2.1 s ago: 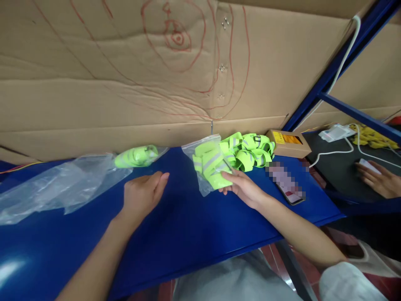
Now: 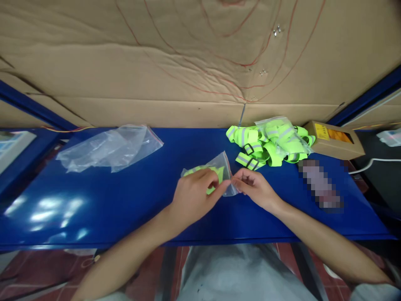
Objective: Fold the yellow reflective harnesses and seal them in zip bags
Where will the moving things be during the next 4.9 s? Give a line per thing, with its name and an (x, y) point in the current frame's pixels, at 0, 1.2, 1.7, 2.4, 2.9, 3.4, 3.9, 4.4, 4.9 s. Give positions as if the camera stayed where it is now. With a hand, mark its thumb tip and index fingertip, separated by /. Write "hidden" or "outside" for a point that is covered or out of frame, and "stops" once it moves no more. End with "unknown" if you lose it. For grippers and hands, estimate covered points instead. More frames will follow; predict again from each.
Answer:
zip bag with folded yellow harness: (210, 176) (205, 184) (204, 183) (215, 173) (213, 183) (213, 184) (214, 183) (216, 182) (210, 203)
left hand: (224, 178)/(213, 187) (223, 188)/(220, 193) (220, 188)/(216, 194) (207, 169)/(208, 174) (209, 169)/(210, 172) (212, 171)/(214, 174) (211, 167)/(212, 168) (226, 193)/(227, 171) (223, 181)/(222, 175)
right hand: (230, 181)/(234, 186) (224, 183)/(227, 190) (224, 187)/(226, 190) (236, 182)/(244, 189) (233, 180)/(244, 190) (239, 177)/(244, 187) (242, 174)/(242, 177) (233, 177)/(234, 179) (228, 184)/(229, 185)

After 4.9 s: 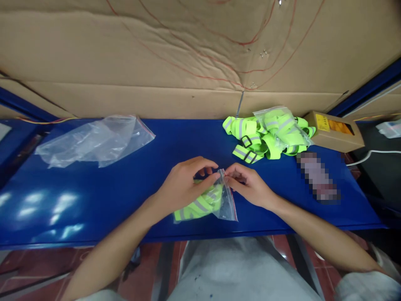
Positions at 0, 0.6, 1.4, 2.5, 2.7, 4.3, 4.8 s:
zip bag with folded yellow harness: (204, 201) (203, 201) (201, 191) (204, 195) (204, 195) (155, 131) (155, 131)
yellow reflective harness with black buckle: (258, 149) (258, 149) (258, 149) (258, 149) (258, 149) (253, 157) (243, 185)
left hand: (218, 175)/(218, 170) (221, 177)/(218, 180) (212, 170)/(208, 172) (218, 175)/(215, 177) (220, 176)/(217, 178) (191, 144)/(193, 137) (234, 188)/(235, 170)
right hand: (224, 179)/(225, 179) (223, 185)/(223, 188) (227, 188)/(229, 192) (230, 187)/(231, 190) (227, 187)/(227, 187) (242, 169)/(240, 157) (215, 233)/(211, 231)

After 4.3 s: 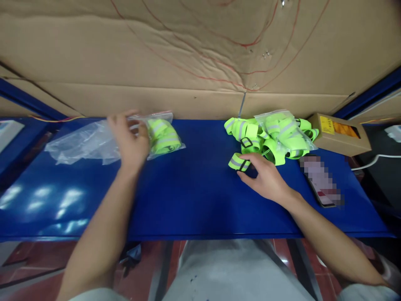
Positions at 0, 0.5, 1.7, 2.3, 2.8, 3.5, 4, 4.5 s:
zip bag with folded yellow harness: (283, 132) (283, 132) (262, 140) (263, 136) (289, 128) (165, 128) (156, 127) (140, 117)
zip bag with folded yellow harness: (161, 136) (161, 136) (161, 136) (161, 136) (161, 136) (161, 136) (121, 142) (116, 113)
yellow reflective harness with black buckle: (254, 159) (242, 187) (198, 166) (192, 167) (220, 180) (222, 191) (216, 187) (204, 193)
left hand: (192, 145)/(194, 137) (234, 189)/(236, 171) (175, 141)/(179, 138) (209, 188)/(213, 171) (234, 208)/(235, 187) (239, 214)/(242, 193) (234, 207)/(240, 185) (162, 187)/(176, 188)
right hand: (242, 171)/(240, 159) (213, 234)/(209, 232) (245, 169)/(240, 150) (259, 158)/(252, 142) (293, 132)/(301, 112) (171, 143)/(158, 131) (149, 157)/(130, 139) (154, 125)/(151, 117)

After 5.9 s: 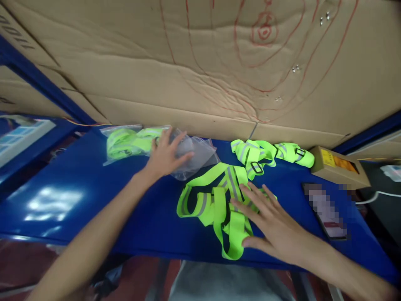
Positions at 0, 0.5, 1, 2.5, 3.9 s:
yellow reflective harness with black buckle: (222, 205) (224, 205) (226, 206) (229, 209) (228, 190)
bunch of empty clear zip bags: (191, 156) (205, 154) (193, 157) (187, 154) (187, 154)
left hand: (193, 155)/(187, 135) (216, 167)/(211, 150) (175, 133)/(174, 132) (224, 219)/(232, 196) (228, 204)/(243, 187)
right hand: (242, 236)/(232, 200) (237, 233)/(229, 203) (238, 233)/(230, 203) (244, 229)/(239, 210) (240, 220)/(238, 202)

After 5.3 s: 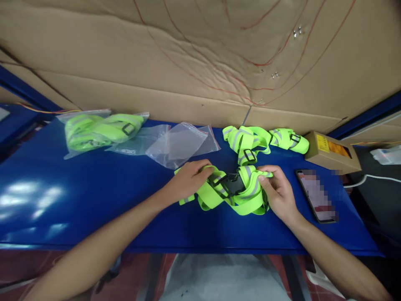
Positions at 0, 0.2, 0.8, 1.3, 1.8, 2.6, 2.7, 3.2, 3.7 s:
left hand: (212, 166)/(211, 176) (212, 172)/(224, 164) (227, 197)/(233, 176) (236, 211)/(233, 186) (221, 196)/(229, 178) (224, 201)/(233, 185) (227, 202)/(234, 184) (232, 200)/(235, 189) (230, 194)/(234, 185)
right hand: (260, 176)/(259, 173) (261, 176)/(261, 173) (258, 181)/(259, 179) (241, 204)/(250, 188) (266, 184)/(262, 184) (256, 187)/(249, 177) (244, 204)/(241, 180) (241, 205)/(240, 184) (244, 199)/(244, 184)

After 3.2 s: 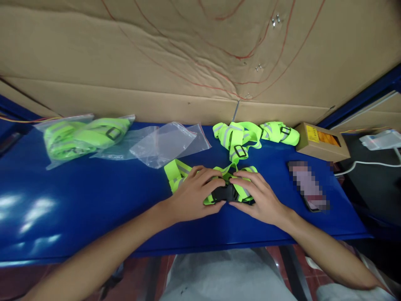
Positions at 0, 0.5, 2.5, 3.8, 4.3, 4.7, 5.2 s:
yellow reflective harness with black buckle: (221, 188) (221, 185) (221, 176) stops
left hand: (224, 198)/(225, 186) (220, 192)/(223, 182) (220, 191)/(228, 170) (220, 193)/(228, 170) (220, 193)/(227, 170) (219, 191)/(228, 170) (220, 189)/(226, 168)

